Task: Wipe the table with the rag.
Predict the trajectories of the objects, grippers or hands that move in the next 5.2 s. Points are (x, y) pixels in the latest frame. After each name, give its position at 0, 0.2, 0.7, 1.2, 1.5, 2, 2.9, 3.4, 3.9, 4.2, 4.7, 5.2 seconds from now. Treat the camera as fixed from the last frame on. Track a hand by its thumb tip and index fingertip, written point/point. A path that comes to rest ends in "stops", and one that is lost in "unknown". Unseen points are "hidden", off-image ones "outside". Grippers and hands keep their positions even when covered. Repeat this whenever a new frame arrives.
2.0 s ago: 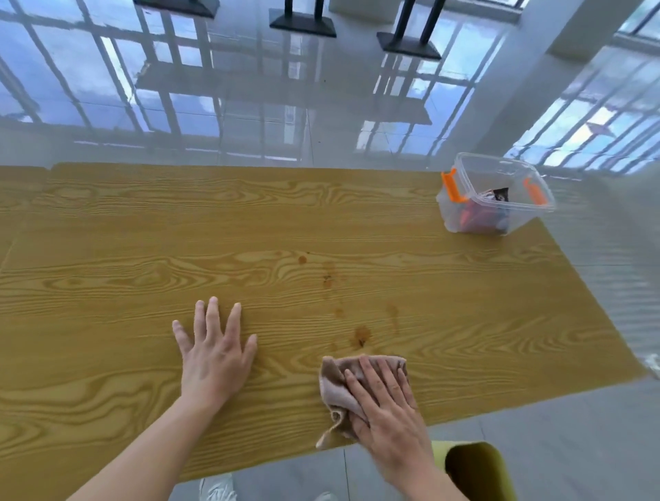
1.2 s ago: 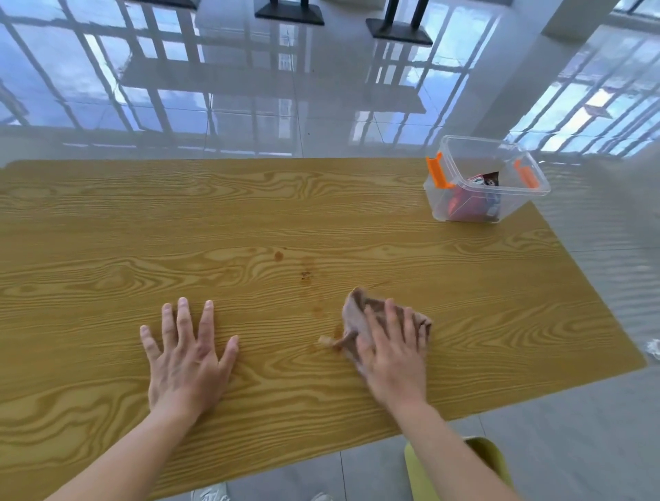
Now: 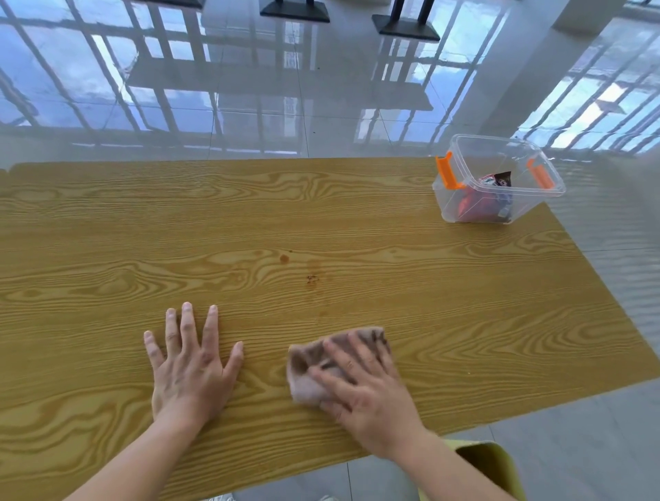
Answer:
brownish-gray rag: (333, 364) (405, 288) (369, 281) (316, 294) (366, 269) (324, 293) (371, 293) (349, 245) (307, 237) (278, 275) (301, 263) (239, 378)
left hand: (239, 343)/(209, 309) (239, 343)/(209, 309) (239, 345)/(211, 310) (239, 345)/(210, 311) (239, 347)/(210, 312) (239, 346)/(209, 312) (239, 344)/(210, 311) (153, 315)/(146, 282) (155, 315)/(145, 282) (154, 316)/(147, 283) stops
right hand: (323, 402)/(316, 365) (379, 294)/(387, 271) (337, 290)/(345, 267) (295, 315)/(295, 290) (337, 276)/(343, 256) (305, 304)/(297, 296) (382, 264)/(365, 262) (326, 254)/(339, 235) (272, 245)/(288, 224) (262, 303)/(260, 274) (289, 286)/(291, 260) (217, 421)/(215, 381)

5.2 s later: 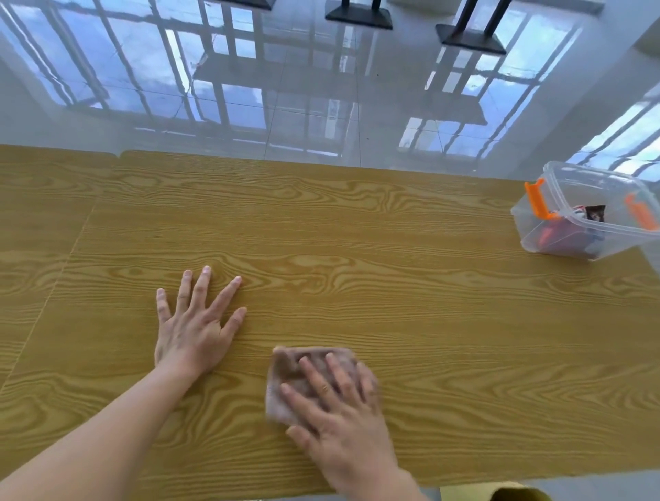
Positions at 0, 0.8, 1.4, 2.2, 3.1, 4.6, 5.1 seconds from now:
brownish-gray rag: (315, 384) (299, 260) (239, 251) (233, 223) (349, 203) (138, 308) (115, 303)
left hand: (243, 308)/(236, 276) (145, 348)/(146, 316) (164, 303)/(163, 282) (173, 285)/(167, 256) (175, 287)/(166, 262) (132, 330)/(125, 295) (105, 327)/(101, 297)
right hand: (294, 424)/(292, 383) (266, 278)/(275, 253) (207, 277)/(213, 249) (214, 247)/(209, 225) (334, 218)/(333, 203) (141, 325)/(159, 297) (110, 317)/(126, 288)

